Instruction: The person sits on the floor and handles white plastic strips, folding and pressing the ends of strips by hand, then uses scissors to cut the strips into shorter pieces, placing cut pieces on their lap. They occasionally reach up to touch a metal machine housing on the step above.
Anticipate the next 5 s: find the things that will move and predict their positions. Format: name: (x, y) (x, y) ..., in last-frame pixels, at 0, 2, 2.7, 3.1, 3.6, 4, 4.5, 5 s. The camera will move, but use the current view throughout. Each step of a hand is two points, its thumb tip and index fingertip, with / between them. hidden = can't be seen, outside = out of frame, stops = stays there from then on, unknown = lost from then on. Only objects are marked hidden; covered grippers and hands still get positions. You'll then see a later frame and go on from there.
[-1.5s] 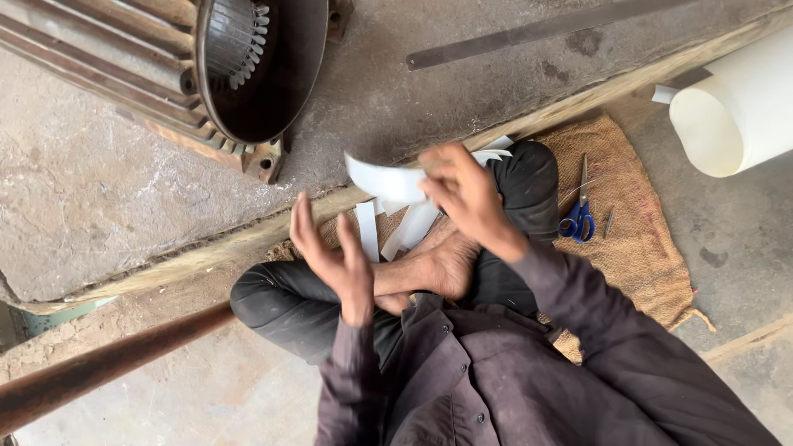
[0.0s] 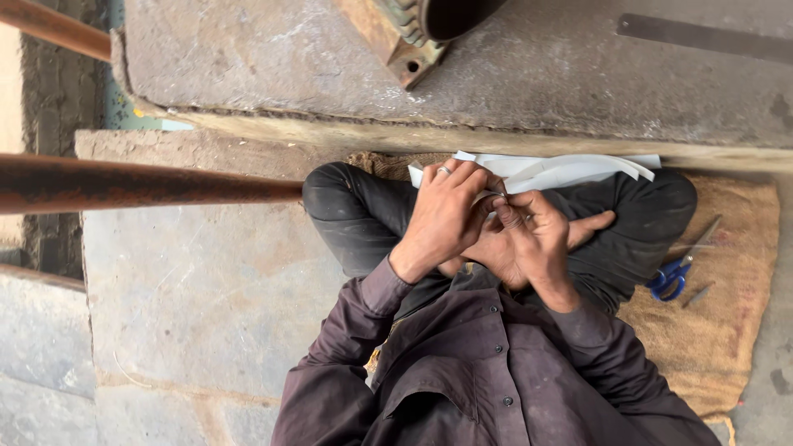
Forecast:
white plastic strip: (496, 193) (420, 85) (433, 91) (466, 61) (454, 127) (475, 173) (458, 177) (395, 160)
long steel ruler: (712, 38) (712, 38) (680, 54) (690, 52) stops
left hand: (497, 202)/(494, 188) (507, 80)/(504, 70) (512, 114)/(500, 78) (489, 127)/(503, 98) (490, 179)/(490, 144) (482, 184)/(476, 167) (480, 186)/(482, 170) (466, 181)/(464, 166)

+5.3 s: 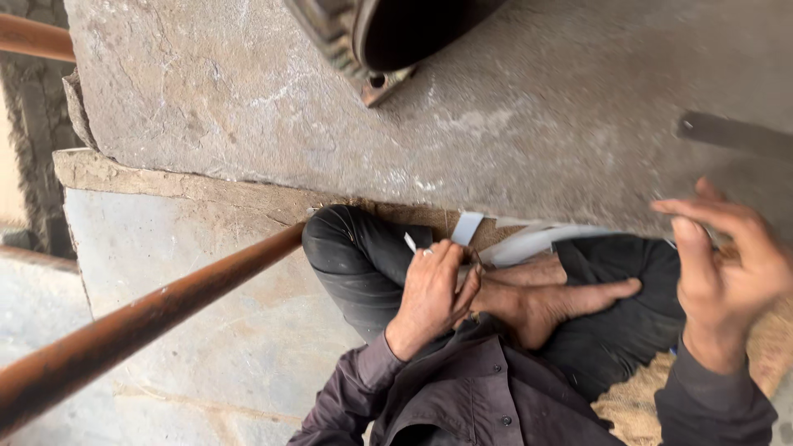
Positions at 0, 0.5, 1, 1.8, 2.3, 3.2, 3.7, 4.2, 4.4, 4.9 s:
white plastic strip: (414, 247) (413, 254) (422, 243) (442, 143) (471, 155) (465, 153) (466, 151) (465, 154) (473, 200) (507, 281)
long steel ruler: (741, 135) (741, 135) (720, 148) outside (771, 190) (777, 164) (763, 187) outside outside outside
left hand: (479, 270)/(466, 259) (483, 264)/(472, 253) (496, 270)/(486, 259) (532, 153)/(526, 128) (564, 218)/(536, 160) (540, 221)/(521, 163) (532, 217)/(512, 160) (530, 208)/(513, 157) (511, 216)/(520, 193) (506, 250)/(502, 235)
right hand: (682, 208)/(685, 208) (692, 220)/(692, 218) (718, 165)/(734, 151) (645, 145)/(666, 134) (548, 146)/(551, 133) (537, 145)/(541, 128) (535, 162)/(533, 145) (564, 142)/(570, 118) (570, 171)/(589, 140) (545, 238)/(542, 222)

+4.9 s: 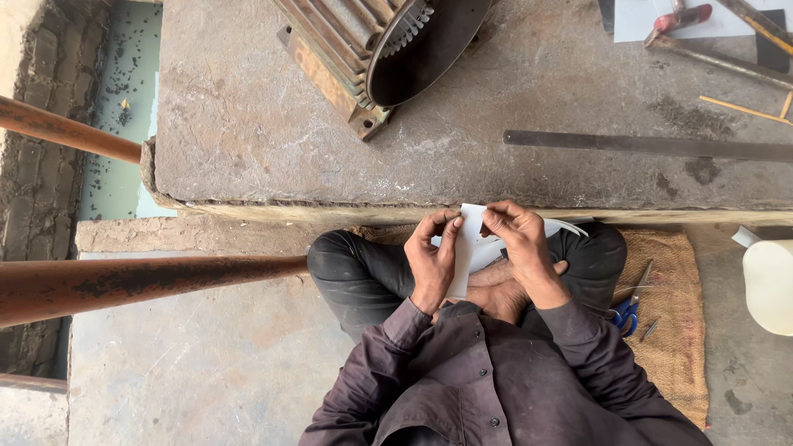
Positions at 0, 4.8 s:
left hand: (460, 218)/(456, 211) (347, 135)/(344, 126)

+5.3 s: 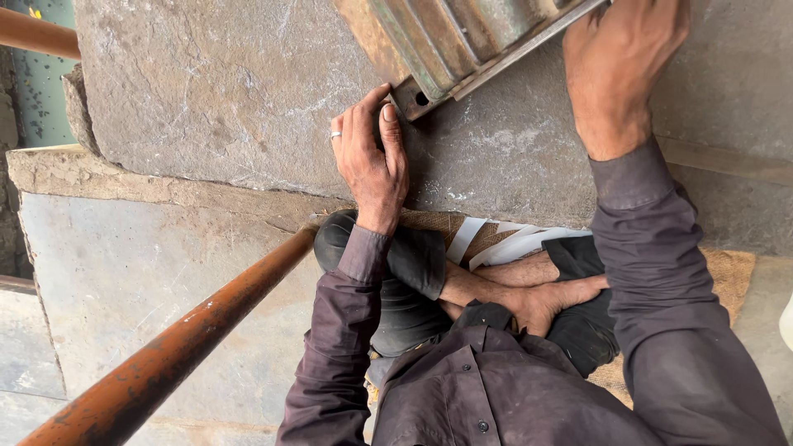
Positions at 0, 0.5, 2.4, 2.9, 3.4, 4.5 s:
left hand: (388, 107)/(383, 88) (388, 107)/(383, 89) (389, 108)/(386, 92) (382, 111)/(378, 98) (381, 112)/(372, 100) (374, 116)/(376, 92)

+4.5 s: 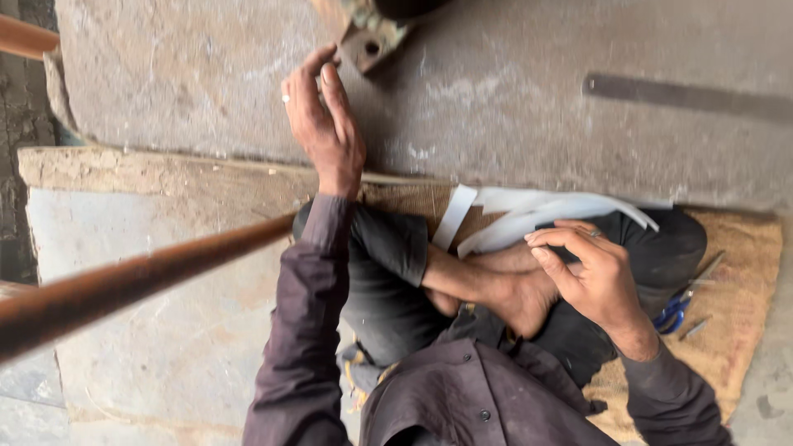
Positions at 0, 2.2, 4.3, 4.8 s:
left hand: (327, 71)/(331, 49) outside unknown

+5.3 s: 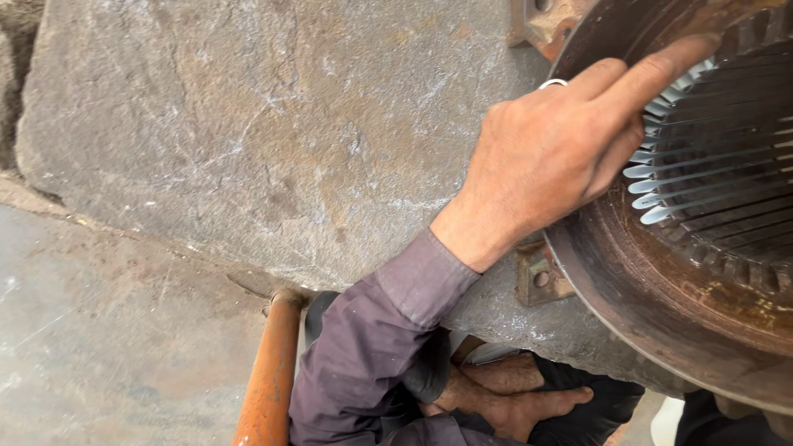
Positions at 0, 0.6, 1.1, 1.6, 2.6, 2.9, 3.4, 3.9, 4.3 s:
left hand: (637, 115)/(680, 55) (644, 136)/(712, 58) (646, 131)/(684, 84) (629, 146)/(693, 88) (660, 153)/(695, 76) (635, 128)/(664, 47) (638, 135)/(688, 41) (638, 141)/(694, 38) (639, 129)/(691, 47)

